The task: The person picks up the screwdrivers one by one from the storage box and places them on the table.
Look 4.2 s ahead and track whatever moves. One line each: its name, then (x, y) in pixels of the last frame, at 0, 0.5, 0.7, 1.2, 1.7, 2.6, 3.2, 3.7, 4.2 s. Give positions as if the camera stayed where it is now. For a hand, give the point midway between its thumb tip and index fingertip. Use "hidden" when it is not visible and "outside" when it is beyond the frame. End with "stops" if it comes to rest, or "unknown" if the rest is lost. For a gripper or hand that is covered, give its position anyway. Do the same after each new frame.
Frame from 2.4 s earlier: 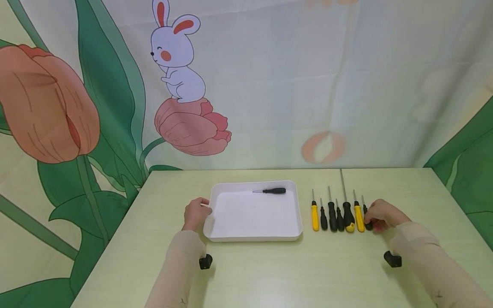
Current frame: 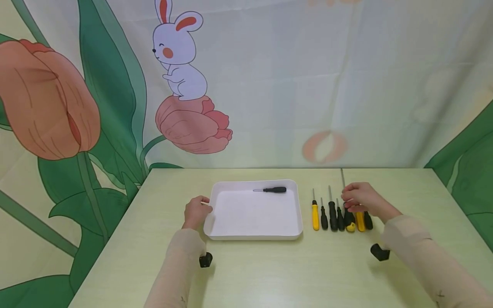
right hand: (326, 189) (309, 187) (301, 187) (283, 186) (271, 191) unknown

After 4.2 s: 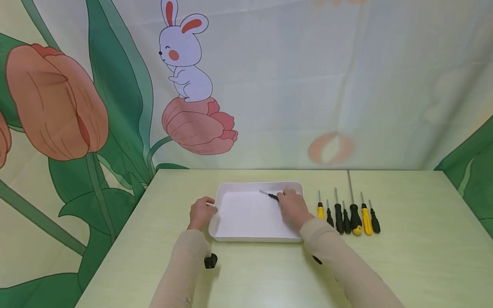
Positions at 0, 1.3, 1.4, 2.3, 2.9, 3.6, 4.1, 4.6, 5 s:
small black screwdriver: (276, 198) (273, 205) (274, 204) (303, 193) (326, 193) (356, 194) (373, 199) (382, 211) (384, 216)
right hand: (271, 196) (268, 203) (269, 202) (291, 193) (312, 192) (339, 192) (353, 198) (361, 209) (364, 213)

